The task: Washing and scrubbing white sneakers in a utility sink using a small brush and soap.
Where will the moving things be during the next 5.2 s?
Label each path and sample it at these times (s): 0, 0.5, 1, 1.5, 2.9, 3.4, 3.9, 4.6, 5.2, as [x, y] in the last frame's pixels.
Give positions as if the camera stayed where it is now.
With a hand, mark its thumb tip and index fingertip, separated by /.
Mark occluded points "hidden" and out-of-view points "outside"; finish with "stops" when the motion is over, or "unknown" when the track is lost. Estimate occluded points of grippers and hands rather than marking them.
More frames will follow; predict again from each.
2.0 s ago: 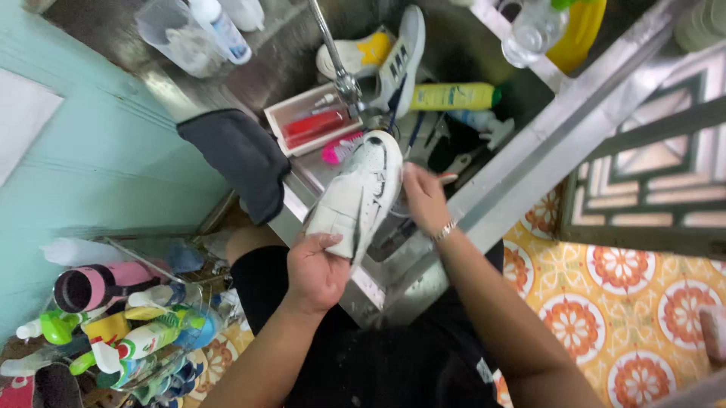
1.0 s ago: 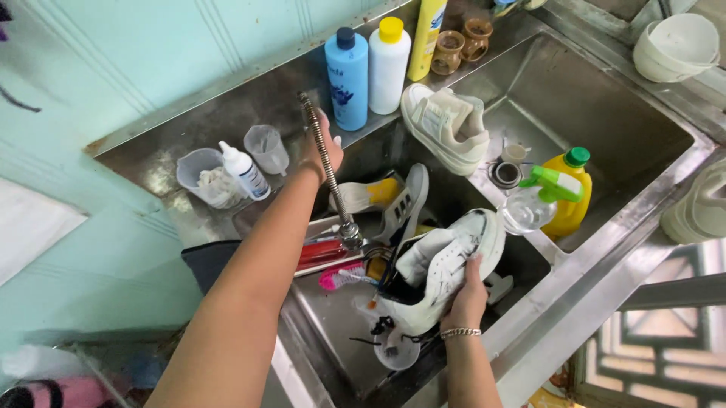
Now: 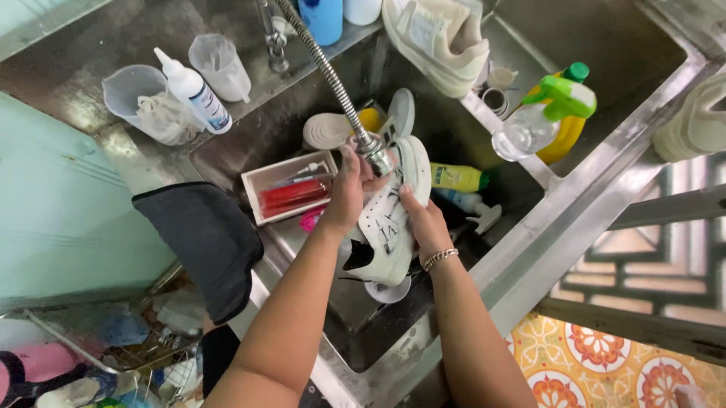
white sneaker with black lettering: [391, 215] [376, 244] [379, 236] [384, 216] [420, 188] [416, 190] [405, 190] [378, 245] [393, 217]
flexible chrome faucet with spray head: [373, 154] [363, 149] [350, 155] [353, 153] [352, 158] [353, 158] [356, 152] [362, 154] [371, 153]
left hand: [345, 150]/[373, 140] [371, 153]/[389, 138] [379, 152]/[374, 161] [360, 144]/[370, 148] [361, 153]/[371, 148] [360, 152]/[371, 148] [370, 161]/[361, 139] [366, 170]/[362, 135] [368, 171]/[363, 134]
right hand: [404, 188]/[397, 193] [375, 212]/[377, 218] [373, 206]/[382, 213] [390, 189]/[394, 196] [447, 161]/[431, 170] [445, 161]/[422, 168] [428, 166]/[412, 170] [407, 225]/[389, 228] [398, 204]/[396, 196]

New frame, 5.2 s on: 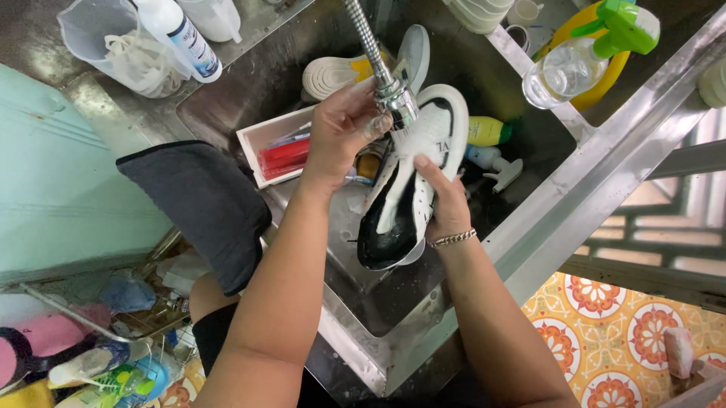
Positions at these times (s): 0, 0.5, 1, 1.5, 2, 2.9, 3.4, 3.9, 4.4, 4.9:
white sneaker with black lettering: [413, 176] [438, 174] [395, 222] [390, 321] [398, 307] [385, 317] [392, 312] [393, 304] [399, 303] [399, 311]
flexible chrome faucet with spray head: [395, 102] [369, 115] stops
white and orange scrub brush: hidden hidden hidden hidden [476, 221] [441, 299] [442, 323] [433, 320] [436, 335] [442, 322]
left hand: [390, 123]/[384, 79] [382, 197]/[353, 149] [325, 221]/[327, 212] [348, 327]/[332, 301] [372, 337]/[370, 315] [395, 318]/[413, 294] [408, 325]/[424, 297] [404, 323]/[417, 303] [402, 324]/[415, 296] [411, 331]/[426, 306]
right hand: [420, 161]/[414, 153] [455, 164]/[438, 156] [424, 258]/[407, 215] [410, 204]/[412, 195] [499, 234]/[508, 212] [440, 308]/[444, 292] [422, 343]/[428, 318] [416, 335]/[423, 310] [423, 348]/[425, 326] [423, 344]/[428, 322]

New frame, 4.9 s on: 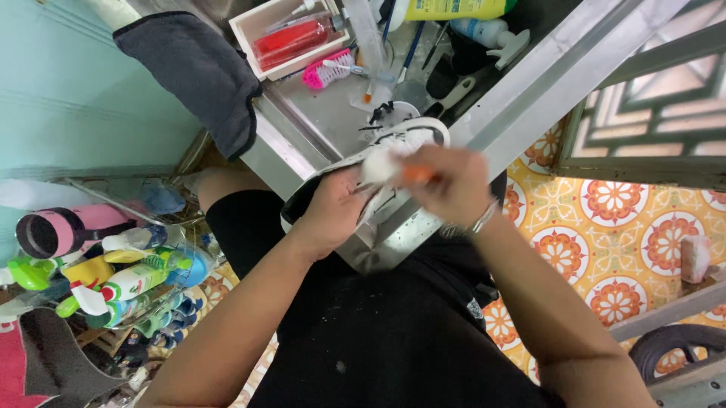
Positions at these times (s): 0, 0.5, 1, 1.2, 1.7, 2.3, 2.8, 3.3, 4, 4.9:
white sneaker with black lettering: [369, 170] [366, 172] [364, 175] [369, 175] [375, 172] [381, 154] [364, 105] [363, 63] [373, 36] [376, 30]
white and orange scrub brush: [406, 171] [395, 182] [392, 180] [411, 160] [423, 146] [471, 70] hidden hidden hidden hidden
left hand: [380, 188]/[396, 166] [376, 193]/[391, 162] [384, 192]/[389, 172] [386, 193]/[400, 173] [387, 188]/[401, 155] [380, 168]/[385, 141] [362, 64]/[369, 52] [350, 39]/[356, 28] [358, 20]/[364, 21] [373, 32]/[373, 27]
right hand: [389, 194]/[393, 171] [394, 193]/[388, 175] [400, 184]/[392, 164] [412, 168]/[407, 145] [413, 162]/[411, 133] [453, 81]/[464, 60] [397, 50]/[368, 66] [379, 11]/[373, 32] outside/[391, 10] outside/[392, 6]

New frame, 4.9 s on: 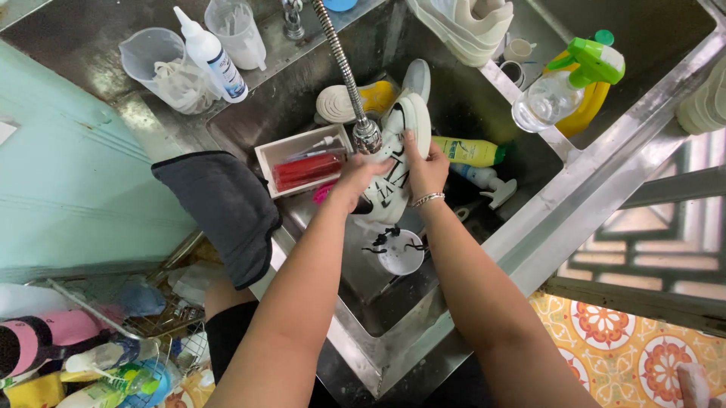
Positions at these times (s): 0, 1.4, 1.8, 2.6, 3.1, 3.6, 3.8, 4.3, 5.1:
white sneaker with black lettering: [394, 159] [407, 133] [382, 174] [372, 198] [371, 185] [405, 151] [422, 139] [415, 153] [420, 181]
left hand: [392, 162]/[391, 154] [377, 150]/[379, 149] [398, 210]/[385, 195] [370, 179]/[366, 140] [362, 181]/[370, 141] [346, 155]/[360, 146] [361, 164]/[379, 171] [356, 166]/[369, 166] [369, 169]/[368, 168]
right hand: [409, 134]/[409, 139] [401, 135]/[435, 120] [378, 162]/[374, 172] [374, 185]/[370, 188] [368, 172]/[371, 174] [402, 147]/[409, 141] [415, 147]/[444, 139] [404, 164]/[430, 161] [386, 252]/[385, 233]

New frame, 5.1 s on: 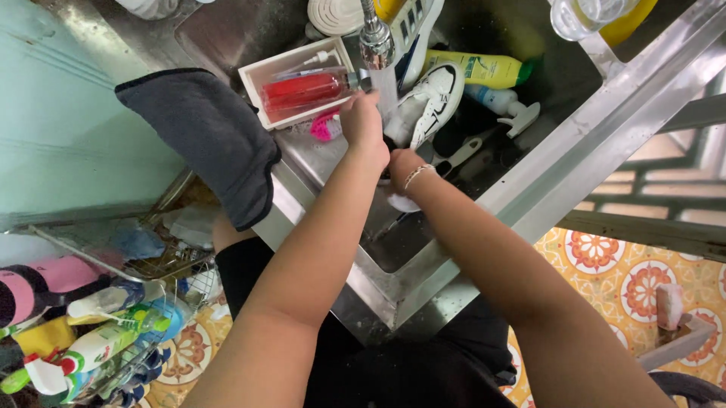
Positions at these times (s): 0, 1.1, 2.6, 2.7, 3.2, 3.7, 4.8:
black shoelaces: [388, 172] [690, 134] hidden hidden hidden hidden hidden
left hand: [375, 93]/[373, 93] [414, 83]/[428, 106] [385, 77]/[394, 56] [343, 65]/[369, 57] [423, 85]/[424, 34] [385, 82]/[373, 108] [398, 62]/[451, 50]
right hand: [391, 189]/[390, 169] [609, 67]/[604, 53] [375, 138]/[389, 90] [374, 136]/[372, 110] [424, 62]/[415, 52] [641, 28]/[573, 36] [426, 90]/[426, 78]

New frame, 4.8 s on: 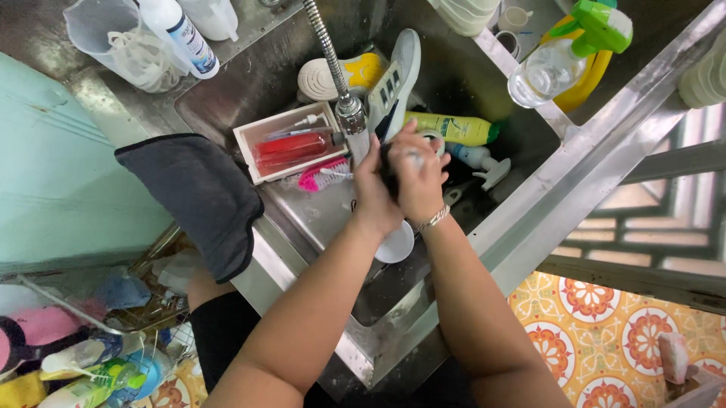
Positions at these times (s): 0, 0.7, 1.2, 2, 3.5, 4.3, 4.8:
left hand: [370, 135]/[417, 124] [376, 150]/[439, 138] [411, 157]/[439, 139] [407, 161]/[435, 160] [397, 158]/[416, 138] [372, 137]/[412, 124] [368, 173]/[412, 142]
right hand: [398, 157]/[399, 146] [400, 206]/[399, 153] [404, 168]/[421, 116] [418, 172]/[424, 122] [388, 191]/[405, 127] [391, 199]/[399, 138] [369, 195]/[369, 148]

